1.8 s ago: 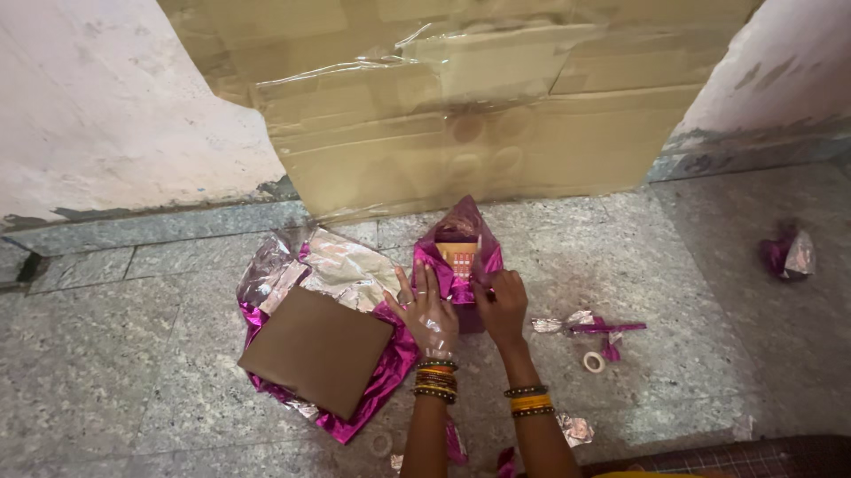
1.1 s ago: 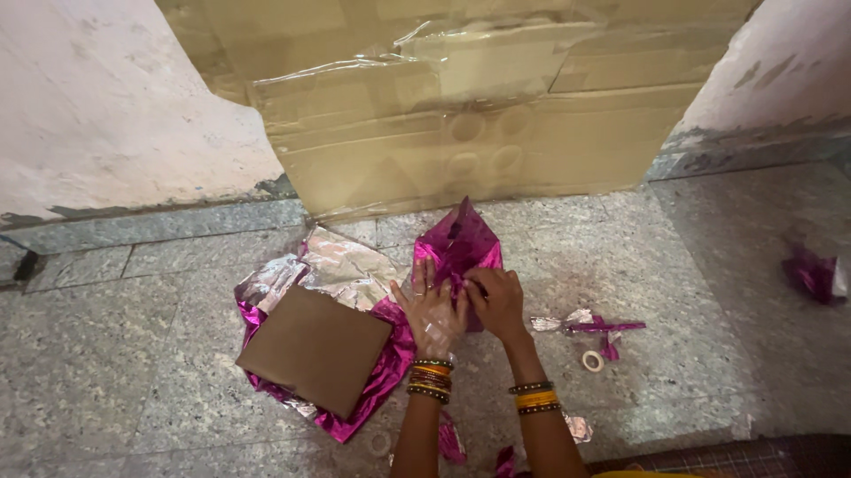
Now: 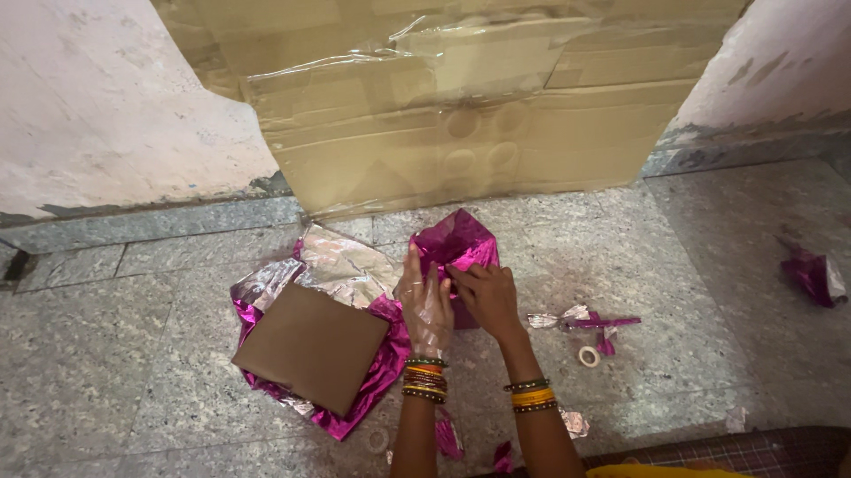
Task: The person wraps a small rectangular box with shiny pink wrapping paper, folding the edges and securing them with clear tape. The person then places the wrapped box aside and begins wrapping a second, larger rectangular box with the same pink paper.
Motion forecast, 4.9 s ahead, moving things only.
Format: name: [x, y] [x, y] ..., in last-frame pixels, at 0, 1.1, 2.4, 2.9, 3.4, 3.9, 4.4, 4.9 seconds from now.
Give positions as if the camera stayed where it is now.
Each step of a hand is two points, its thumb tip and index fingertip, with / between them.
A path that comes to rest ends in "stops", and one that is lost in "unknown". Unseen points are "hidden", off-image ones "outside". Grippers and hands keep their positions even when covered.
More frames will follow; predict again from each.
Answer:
strip of clear tape: hidden hidden hidden hidden hidden hidden [427, 332] [457, 273]
left hand: [446, 278]/[434, 262] [460, 290]/[449, 266] [442, 303]/[449, 284] [444, 306]/[448, 291] [442, 302]/[451, 284] [444, 295]/[446, 287] [451, 299]/[449, 296] [440, 297]/[450, 288]
right hand: [457, 285]/[449, 266] [458, 236]/[465, 190] [466, 296]/[465, 289] [465, 299]/[464, 289] [470, 300]/[465, 286] [438, 353]/[431, 335] [430, 352]/[426, 337] [470, 265]/[469, 262]

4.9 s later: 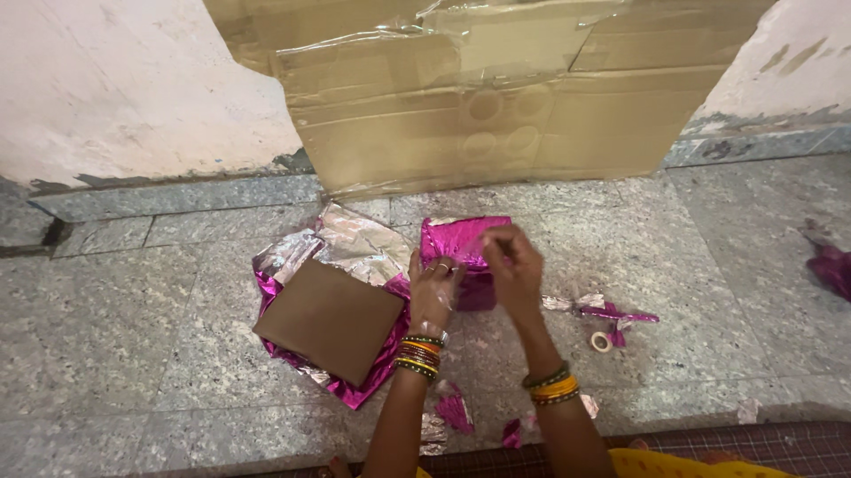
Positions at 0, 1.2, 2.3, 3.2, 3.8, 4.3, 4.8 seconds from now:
strip of clear tape: [472, 248] [462, 268] [463, 265] [465, 264] hidden hidden hidden
left hand: [454, 274]/[464, 265] [455, 275]/[458, 263] [456, 271]/[459, 262] [461, 281]/[458, 257] [462, 275]/[459, 258] [458, 277]/[461, 255] [460, 267]/[453, 251]
right hand: [485, 241]/[484, 238] [474, 278]/[474, 272] [475, 295]/[470, 282] [483, 273]/[482, 255] [470, 278]/[474, 252] [472, 273]/[469, 258] [487, 274]/[486, 248]

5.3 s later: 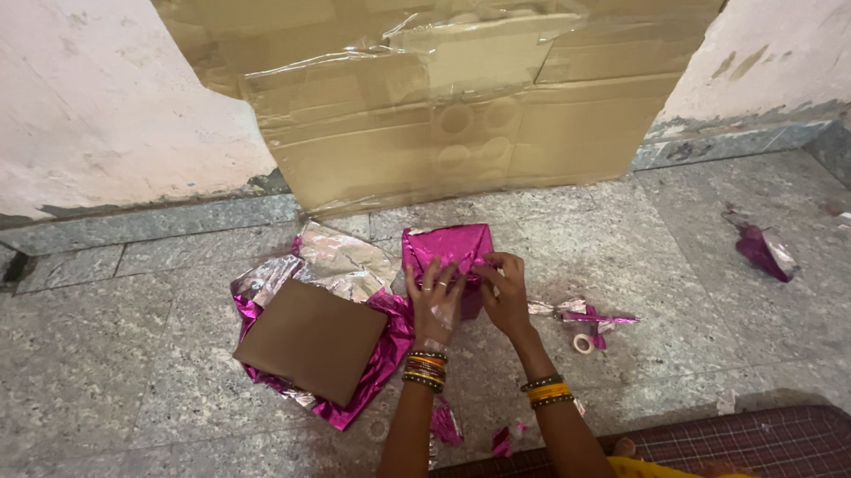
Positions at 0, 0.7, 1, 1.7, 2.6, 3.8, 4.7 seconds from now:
strip of clear tape: hidden [442, 311] [443, 316] [475, 326] [486, 346] [475, 296] [467, 289]
left hand: [458, 287]/[464, 273] [459, 293]/[466, 274] [464, 292]/[466, 277] [464, 293]/[463, 274] [455, 283]/[460, 278] [461, 301]/[464, 285] [456, 305]/[461, 288]
right hand: [485, 279]/[474, 266] [446, 312]/[443, 297] [440, 308]/[442, 298] [475, 334]/[481, 329] [495, 351]/[495, 344] [479, 286]/[475, 293] [473, 279]/[472, 293]

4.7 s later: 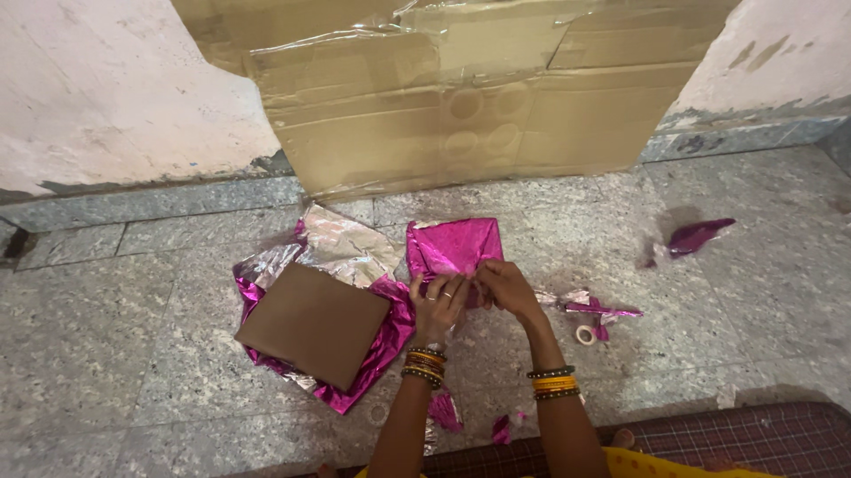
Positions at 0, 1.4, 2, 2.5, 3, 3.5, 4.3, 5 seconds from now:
small box wrapped in shiny pink paper: [455, 259] [452, 258] [457, 261] [465, 249] [467, 271] [474, 274] [475, 277] [465, 273]
silver foil scrap: hidden hidden hidden hidden [497, 303] [518, 313] [533, 321] [533, 287]
left hand: [461, 296]/[467, 278] [465, 281]/[463, 265] [433, 276]/[434, 259] [395, 268]/[412, 250] [434, 302]/[444, 307] [465, 291]/[453, 275] [421, 247]/[409, 246] [449, 287]/[407, 264]
right hand: [478, 270]/[478, 284] [467, 278]/[479, 283] [484, 268]/[501, 250] [499, 268]/[509, 245] [532, 281]/[532, 256] [516, 308]/[512, 308] [520, 291]/[518, 305] [470, 270]/[476, 257]

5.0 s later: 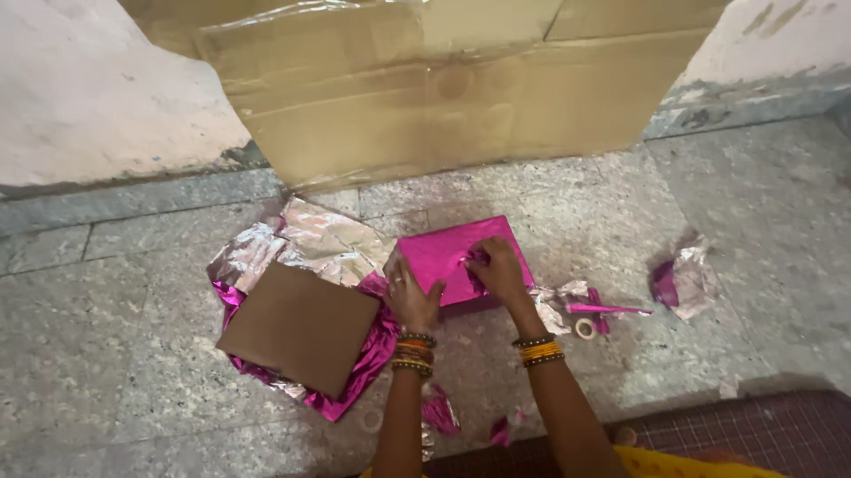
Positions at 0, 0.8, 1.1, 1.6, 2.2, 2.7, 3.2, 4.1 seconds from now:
small box wrapped in shiny pink paper: [463, 264] [463, 263] [460, 262] [464, 264] [455, 236] [453, 237] [445, 237] [411, 228]
left hand: [446, 279]/[401, 256] [455, 277]/[428, 253] [432, 270]/[404, 250] [393, 269]/[397, 271] [370, 273]/[385, 260] [371, 267]/[380, 257] [364, 262]/[368, 251] [337, 269]/[347, 255]
right hand: [467, 262]/[473, 248] [463, 250]/[467, 247] [563, 243]/[574, 217] [536, 242]/[518, 255] [554, 247]/[514, 228] [548, 257]/[517, 233] [518, 247]/[505, 242] [487, 240]/[484, 216]

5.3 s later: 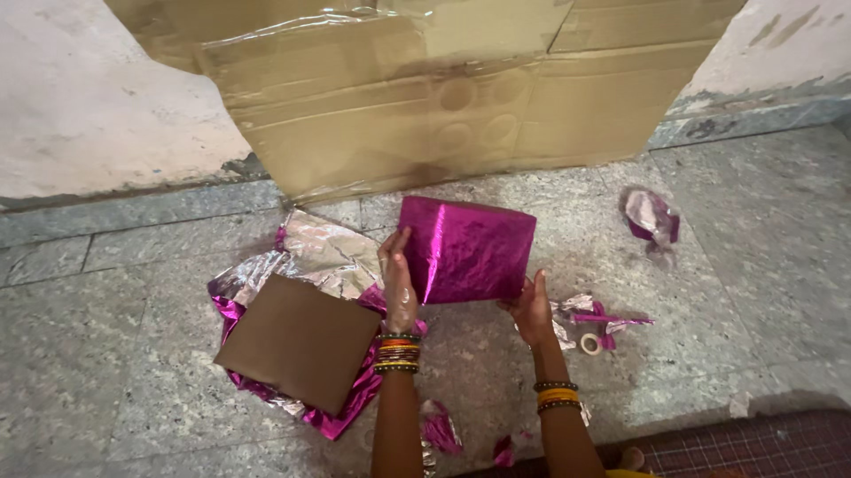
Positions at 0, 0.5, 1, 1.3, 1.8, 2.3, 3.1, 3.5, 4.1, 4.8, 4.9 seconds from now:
small box wrapped in shiny pink paper: [465, 251] [452, 251] [447, 237] [449, 233] [447, 236] [447, 230] [445, 220] stops
left hand: [393, 254]/[405, 226] [379, 261]/[383, 252] [372, 263]/[373, 259] [382, 268]/[384, 246] [395, 262]/[390, 247] [401, 263]/[396, 254] [389, 279]/[385, 268] [363, 309]/[344, 324] [288, 362]/[263, 406] [291, 336]/[270, 372] [296, 334]/[272, 364]
right hand: [545, 272]/[505, 269] [536, 240]/[513, 269] [514, 239]/[520, 235] [494, 269]/[499, 242] [490, 274]/[497, 252] [509, 253]/[500, 249] [505, 279]/[519, 268] [550, 288]/[554, 281] [404, 342]/[398, 313] [395, 349]/[395, 313] [388, 362]/[377, 321]

